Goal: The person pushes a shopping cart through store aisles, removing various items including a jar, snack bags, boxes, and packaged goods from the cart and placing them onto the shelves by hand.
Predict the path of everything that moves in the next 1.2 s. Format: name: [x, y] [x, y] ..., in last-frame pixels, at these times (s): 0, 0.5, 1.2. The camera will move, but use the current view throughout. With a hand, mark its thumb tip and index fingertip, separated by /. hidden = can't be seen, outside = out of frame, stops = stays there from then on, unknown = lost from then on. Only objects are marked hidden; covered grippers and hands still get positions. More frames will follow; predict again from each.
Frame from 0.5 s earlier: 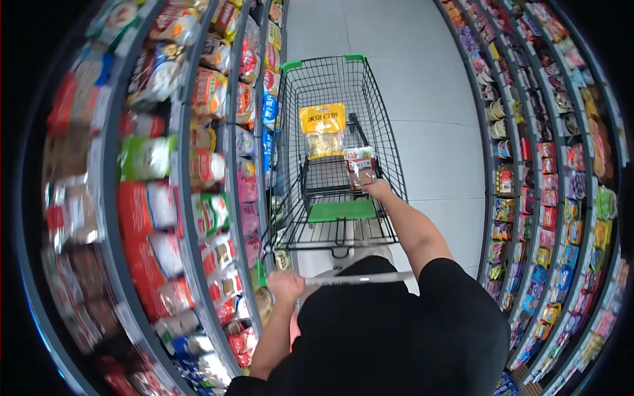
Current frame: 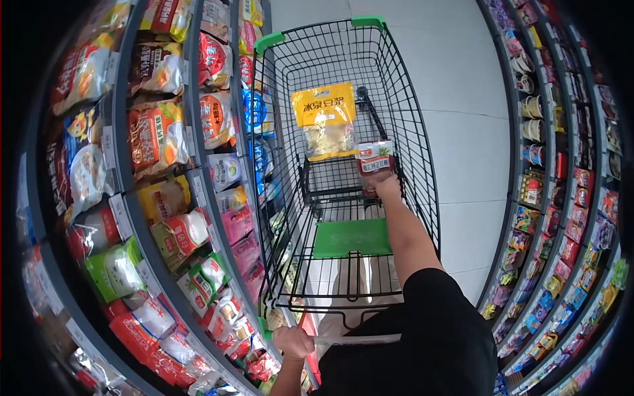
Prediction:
brown sugar bag with white top: [375, 165] [373, 158] outside
black wire shopping cart with green trim: [342, 183] [334, 170] outside
left hand: [307, 332]/[302, 339] [297, 325]/[294, 330] outside/[196, 388]
right hand: [370, 183]/[392, 178] [370, 180]/[380, 177] outside/[196, 393]

